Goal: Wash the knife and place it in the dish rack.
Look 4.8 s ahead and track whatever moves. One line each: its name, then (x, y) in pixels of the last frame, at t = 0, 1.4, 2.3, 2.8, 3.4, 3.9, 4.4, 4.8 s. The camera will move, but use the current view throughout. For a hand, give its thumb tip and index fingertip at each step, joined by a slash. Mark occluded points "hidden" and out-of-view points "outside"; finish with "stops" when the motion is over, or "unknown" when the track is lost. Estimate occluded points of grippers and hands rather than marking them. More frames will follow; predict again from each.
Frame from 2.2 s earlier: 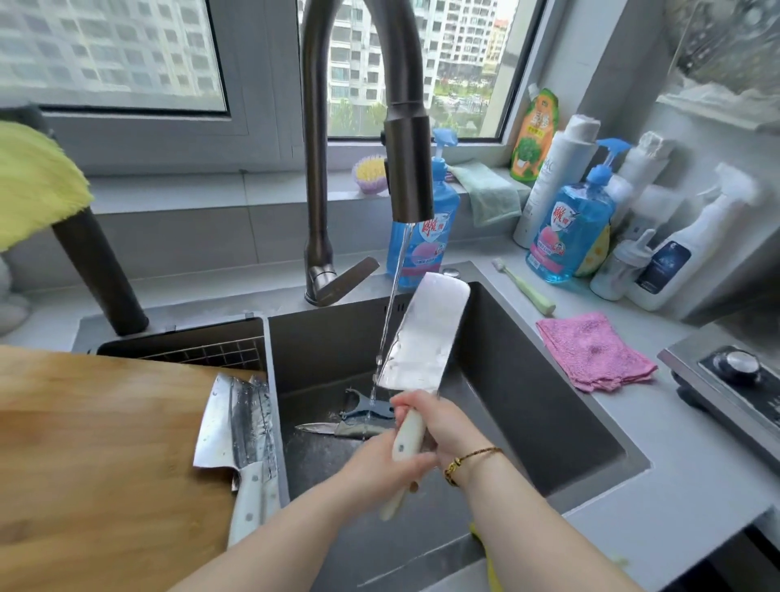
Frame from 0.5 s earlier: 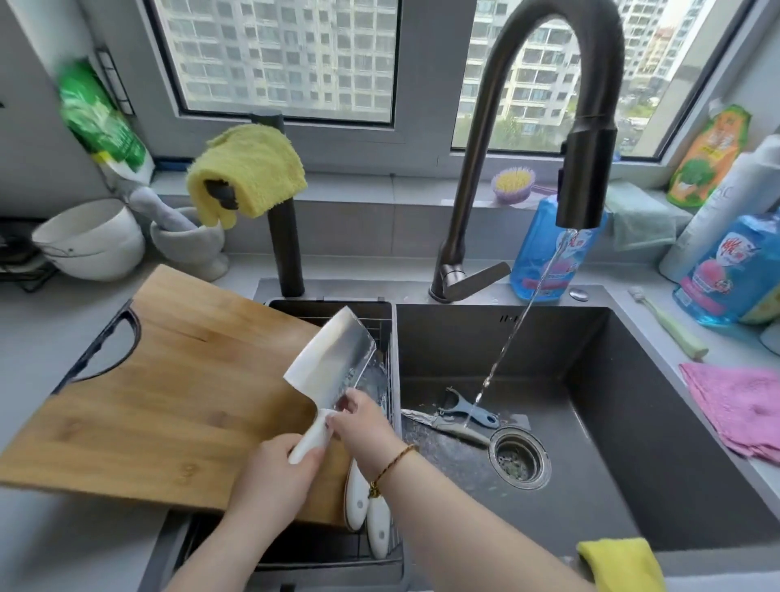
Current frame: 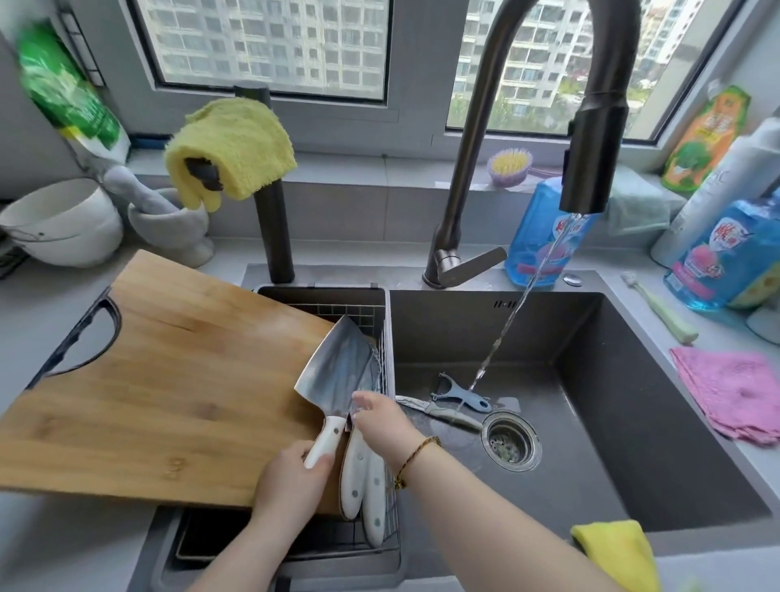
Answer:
small paring knife with white handle: (439, 413) (437, 411) (513, 401) (524, 433) (533, 454) (519, 425) (512, 422) (499, 423)
yellow and green sponge: (617, 555) (617, 555) (617, 555) outside (610, 439) (563, 405) (564, 393) (560, 408)
left hand: (326, 446)/(330, 464) (416, 411)/(413, 404) (525, 426)/(536, 455) (517, 452)/(522, 476) (512, 468)/(509, 496) (515, 427)/(502, 463) (499, 426)/(495, 463) (488, 435)/(490, 424)
right hand: (361, 413)/(353, 393) (472, 413)/(467, 411) (513, 457)/(539, 473) (604, 558)/(651, 534) (577, 437)/(611, 413) (538, 406)/(535, 391) (552, 388)/(545, 376) (544, 411)/(537, 394)

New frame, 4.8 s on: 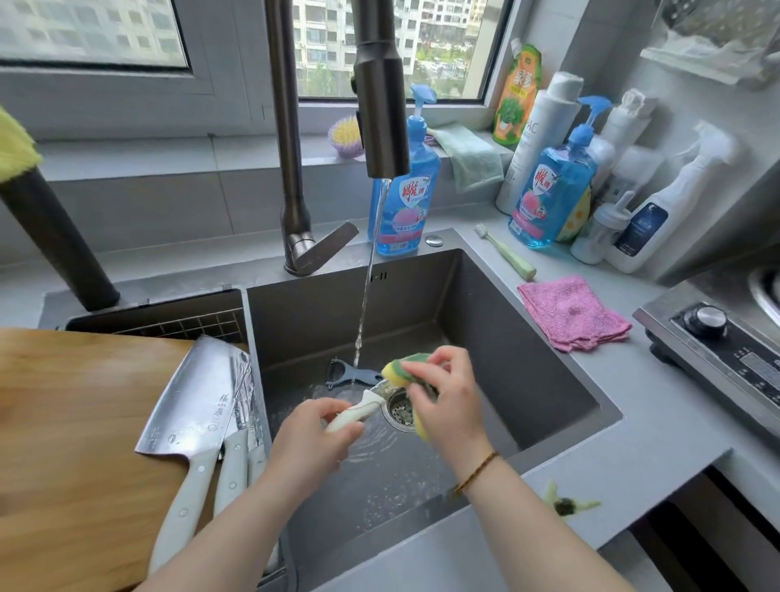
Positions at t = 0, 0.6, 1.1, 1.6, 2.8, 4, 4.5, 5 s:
small paring knife with white handle: (370, 402) (377, 407) (370, 406) (377, 428) (338, 356) (332, 356) (345, 359) (341, 364)
yellow and green sponge: (409, 376) (416, 368) (460, 406) (481, 527) hidden (458, 512) stops
left hand: (362, 417)/(362, 406) (366, 418)/(365, 404) (355, 420)/(354, 405) (364, 448)/(358, 426) (325, 375)/(328, 361) (314, 359)/(328, 378) (324, 365)/(343, 387) (319, 369)/(335, 391)
right hand: (411, 376)/(403, 363) (416, 375)/(410, 365) (467, 380)/(459, 374) (499, 491)/(492, 473) (355, 322)/(349, 338) (367, 313)/(393, 304) (354, 329)/(353, 337) (361, 322)/(360, 346)

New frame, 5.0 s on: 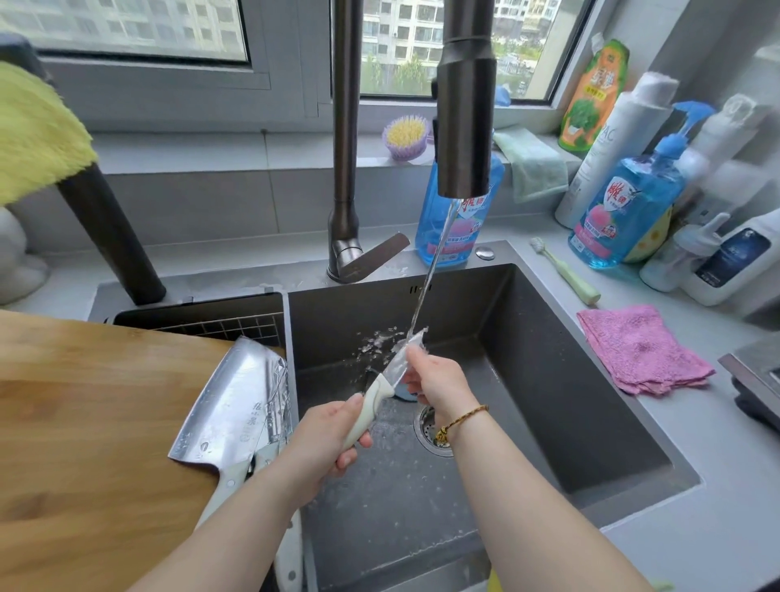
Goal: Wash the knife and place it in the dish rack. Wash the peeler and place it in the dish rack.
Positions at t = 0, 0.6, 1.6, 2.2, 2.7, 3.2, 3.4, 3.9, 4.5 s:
small paring knife with white handle: (381, 387) (322, 379) (256, 415) (249, 426) stops
light blue Y-shaped peeler: (403, 392) (403, 392) (403, 392) (385, 385) (397, 378) (444, 395) (441, 436) (404, 446) (399, 410)
yellow and green sponge: (494, 582) (494, 582) (494, 582) (494, 582) (494, 582) (494, 582) (494, 582) outside (460, 453)
left hand: (359, 393)/(374, 418) (314, 399)/(317, 426) (250, 409)/(236, 401) (311, 412)/(311, 381) (309, 422)/(311, 381) (390, 408)/(392, 416) (425, 460)/(440, 462) (403, 455)/(411, 467) (384, 415)/(398, 423)
right hand: (406, 343)/(404, 371) (369, 353)/(357, 372) (365, 397)/(358, 394) (406, 388)/(402, 375) (415, 386)/(413, 383) (435, 424)/(443, 435) (417, 482)/(420, 492) (514, 572)/(562, 519) (463, 439)/(483, 417)

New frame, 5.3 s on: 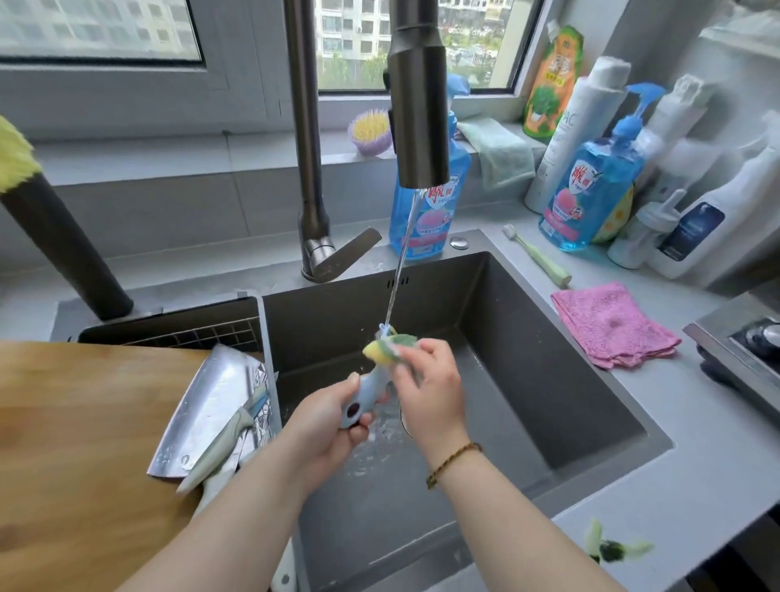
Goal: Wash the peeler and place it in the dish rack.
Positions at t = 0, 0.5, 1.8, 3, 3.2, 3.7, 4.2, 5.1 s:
light blue Y-shaped peeler: (374, 378) (382, 378) (386, 356) (389, 347) (376, 333) (359, 335) stops
yellow and green sponge: (389, 350) (371, 412) (389, 366) (399, 332) (373, 357) (408, 331) (395, 336) (416, 323)
left hand: (360, 374)/(383, 383) (372, 395)/(391, 398) (377, 373)/(401, 358) (385, 345)/(403, 335) (368, 342)/(382, 328) (360, 356)/(352, 337) (363, 354)/(373, 355) (353, 353)/(362, 356)
right hand: (394, 358)/(383, 347) (374, 407)/(368, 393) (391, 384)/(377, 389) (404, 332)/(396, 325) (374, 358)/(365, 352) (407, 334)/(404, 321) (389, 345)/(385, 333) (414, 333)/(407, 324)

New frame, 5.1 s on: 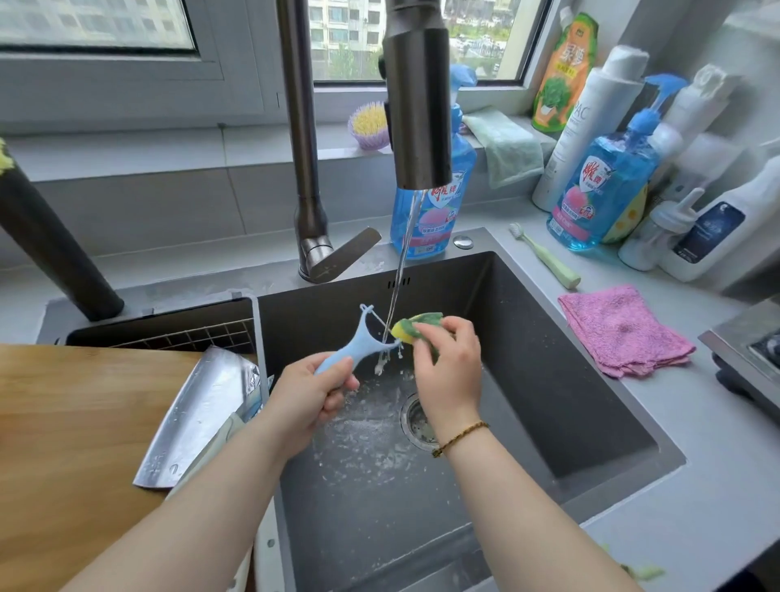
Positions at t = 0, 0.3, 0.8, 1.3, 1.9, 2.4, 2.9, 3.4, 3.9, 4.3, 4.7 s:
light blue Y-shaped peeler: (360, 347) (360, 349) (365, 354) (362, 359) (362, 371) (383, 401) (396, 361) (371, 327) (390, 331) (396, 342) (369, 362)
yellow and green sponge: (417, 328) (403, 346) (406, 328) (405, 332) (458, 402) (536, 553) (548, 523) stops
left hand: (349, 360)/(359, 364) (353, 361)/(363, 361) (354, 366)/(365, 363) (352, 372)/(362, 369) (349, 377)/(361, 379) (365, 399)/(378, 414) (376, 380)/(381, 365) (349, 345)/(353, 334) (356, 329)/(375, 347) (386, 366)/(379, 350) (364, 381)/(367, 377)
right hand: (414, 339)/(407, 329) (400, 356)/(391, 350) (410, 327)/(405, 313) (399, 367)/(396, 349) (468, 376)/(451, 377) (568, 537)/(547, 540) (471, 410)/(464, 426) (383, 301)/(368, 321) (378, 319)/(370, 331) (380, 338)/(372, 348) (360, 353)/(349, 360)

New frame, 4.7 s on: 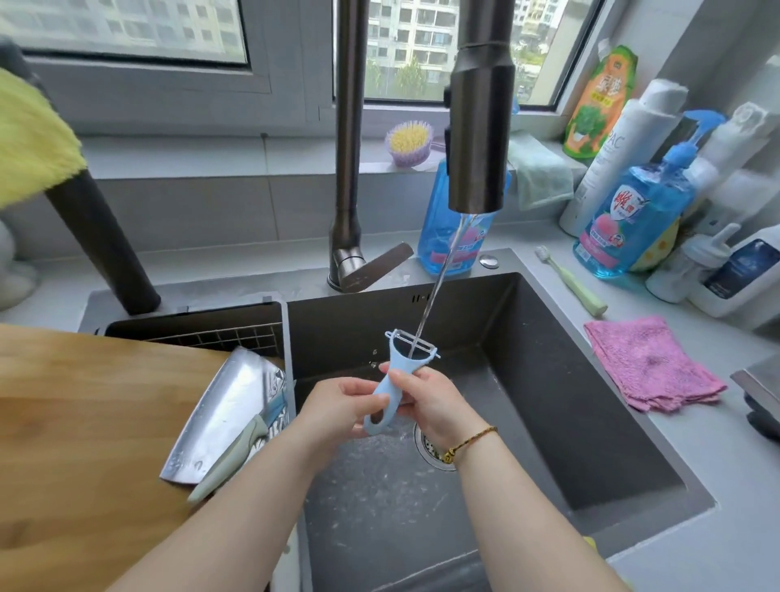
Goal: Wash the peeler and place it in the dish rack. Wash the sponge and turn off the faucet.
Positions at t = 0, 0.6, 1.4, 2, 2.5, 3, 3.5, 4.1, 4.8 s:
light blue Y-shaped peeler: (397, 376) (146, 569) outside outside outside hidden hidden hidden hidden
yellow and green sponge: (590, 544) (590, 544) (590, 544) (590, 544) (590, 544) (590, 544) (526, 565) (406, 343) (406, 361)
left hand: (390, 394)/(394, 390) (161, 569)/(156, 574) outside outside outside (370, 492)/(363, 439) (375, 469)/(367, 428) (401, 330)/(403, 308) (405, 323)/(411, 344)
right hand: (386, 366)/(377, 372) (163, 526)/(165, 534) (173, 588)/(168, 567) outside/(183, 570) (239, 554)/(229, 540) (517, 543)/(556, 491) (506, 510)/(526, 465) (413, 327)/(427, 310) (411, 332)/(397, 354)

